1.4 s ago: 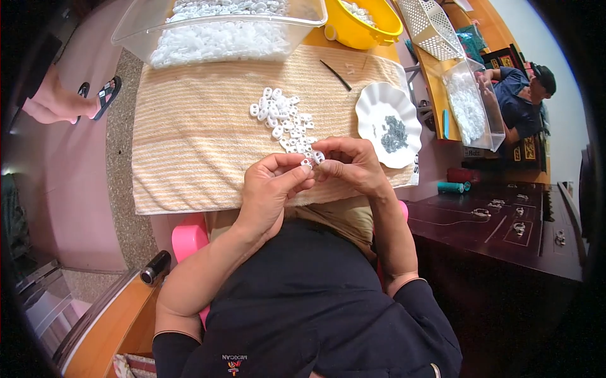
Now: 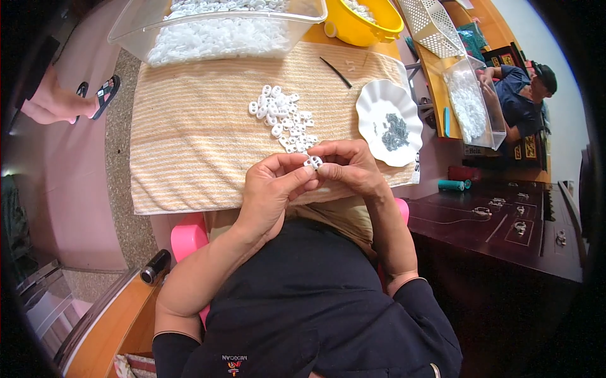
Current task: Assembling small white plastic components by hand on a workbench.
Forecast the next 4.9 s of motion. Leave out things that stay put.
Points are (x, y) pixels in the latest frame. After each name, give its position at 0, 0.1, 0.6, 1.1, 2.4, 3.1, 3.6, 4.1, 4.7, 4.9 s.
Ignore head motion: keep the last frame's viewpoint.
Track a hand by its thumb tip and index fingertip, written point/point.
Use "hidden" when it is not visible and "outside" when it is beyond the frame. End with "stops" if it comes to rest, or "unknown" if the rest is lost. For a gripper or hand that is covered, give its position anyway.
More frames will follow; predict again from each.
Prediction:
white oval plastic shell: (316, 162) (317, 161) (316, 162) (317, 162) (318, 163) (322, 157) (359, 91) (364, 86) hidden hidden
right hand: (321, 168)/(309, 153) (321, 168)/(309, 153) (321, 170)/(309, 154) (320, 170)/(309, 153) (319, 173)/(316, 157) (326, 163)/(320, 154) (364, 105)/(356, 94) (368, 89)/(363, 82) (386, 33)/(390, 28) (356, 68)/(356, 62)

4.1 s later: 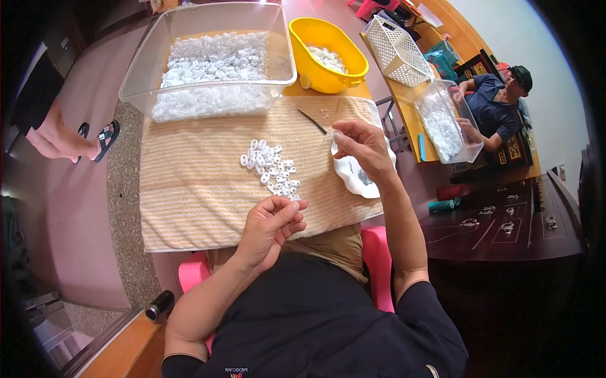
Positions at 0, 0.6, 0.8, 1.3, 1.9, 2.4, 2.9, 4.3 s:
small white plastic insert: hidden hidden hidden hidden (277, 160) (285, 191) (297, 202) (302, 206)
right hand: (338, 134)/(334, 128) (352, 79)/(356, 72) (328, 116)/(328, 110) (289, 163)/(288, 153) (284, 161)/(287, 155) (292, 190)/(288, 184) (302, 204)/(296, 198) (360, 168)/(357, 159)

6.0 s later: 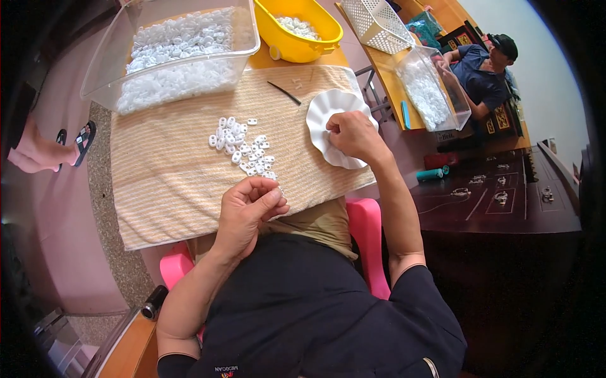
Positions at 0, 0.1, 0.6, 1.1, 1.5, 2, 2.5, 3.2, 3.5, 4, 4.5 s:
small white plastic insert: (281, 190) (280, 190) (276, 185) (276, 186) (276, 185) (276, 186) (274, 186) (271, 184) (268, 178) (256, 180) (254, 178)
tiny metal spring: hidden hidden (315, 141) (279, 180) (280, 183) (280, 184) (276, 183) (275, 182) (273, 175) (262, 176) (260, 175)
left hand: (277, 193)/(275, 186) (276, 192)/(275, 186) (273, 190)/(273, 182) (271, 188)/(274, 178) (272, 186)/(274, 179) (272, 187)/(274, 180) (270, 188)/(273, 180) (270, 187)/(273, 179) (264, 184)/(265, 175) (254, 186)/(253, 174) (250, 182)/(250, 172)
right hand: (336, 133)/(332, 129) (336, 134)/(333, 129) (320, 145)/(316, 140) (286, 182)/(282, 178) (287, 184)/(283, 180) (286, 186)/(282, 183) (282, 184)/(279, 186) (280, 181)/(277, 184) (280, 166)/(277, 167) (243, 164)/(244, 151) (259, 151)/(257, 142)

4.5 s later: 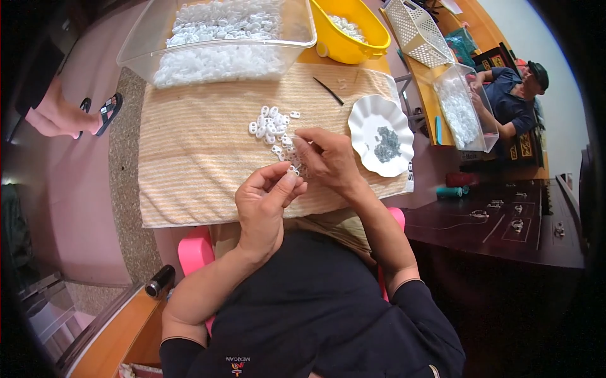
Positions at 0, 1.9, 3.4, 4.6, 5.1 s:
white oval plastic shell: (294, 139) (321, 151) (311, 165) (309, 172) (309, 174)
left hand: (289, 175)/(289, 165) (293, 176)/(293, 167) (297, 176)/(297, 169) (300, 180)/(301, 172) (301, 179)/(302, 173)
right hand: (298, 145)/(297, 135) (323, 154)/(317, 142) (315, 173)/(306, 159) (314, 180)/(303, 165) (313, 181)/(302, 166)

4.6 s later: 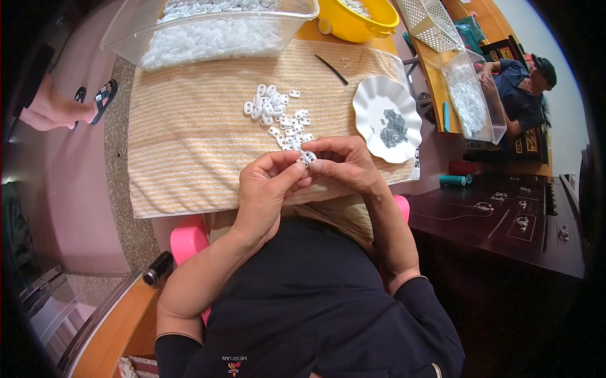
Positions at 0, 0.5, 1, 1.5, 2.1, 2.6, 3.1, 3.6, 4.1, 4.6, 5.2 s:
small white plastic insert: (303, 161) (304, 161) (308, 160) (315, 172) (315, 171) (341, 130) hidden hidden hidden hidden hidden
white oval plastic shell: (310, 156) (309, 158) (314, 159) (318, 170) (318, 169) (345, 129) hidden hidden hidden hidden hidden
small white plastic insert: hidden hidden hidden hidden hidden hidden hidden hidden (303, 118) (307, 146) (305, 158)
left hand: (300, 165)/(301, 157) (301, 164)/(301, 157) (306, 165)/(303, 160) (313, 174)/(308, 173) (315, 175)/(311, 174) (311, 167)/(311, 167) (307, 164)/(307, 164) (308, 164)/(308, 164) unknown
right hand: (315, 165)/(303, 149) (314, 167)/(302, 150) (319, 168)/(305, 152) (325, 180)/(313, 162) (319, 186)/(311, 168) (341, 135)/(339, 126) (389, 11)/(395, 3) (311, 123)/(310, 112) (311, 124)/(311, 113) (313, 150)/(308, 138) (313, 163)/(305, 154)

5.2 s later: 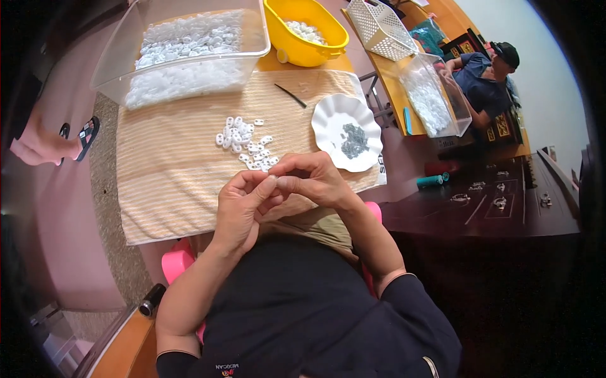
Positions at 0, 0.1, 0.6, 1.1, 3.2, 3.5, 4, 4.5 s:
small white plastic insert: (273, 178) (278, 181) (281, 184) (282, 185) (281, 186) (281, 185) (282, 185) (295, 192)
tiny metal spring: hidden hidden hidden hidden (340, 144) (337, 143) (338, 139) (296, 184)
left hand: (269, 179)/(268, 176) (271, 180)/(271, 176) (274, 185)/(275, 179) (276, 187)/(276, 180) (277, 187)/(276, 181) (277, 187)/(276, 181) (278, 189)/(277, 183) (286, 194)/(290, 187)
right hand: (280, 181)/(272, 174) (283, 185)/(274, 177) (342, 145)/(339, 136) (341, 141)/(337, 138) (343, 145)/(344, 142) (341, 145)/(344, 143) (339, 144)/(339, 140) (302, 187)/(298, 181)

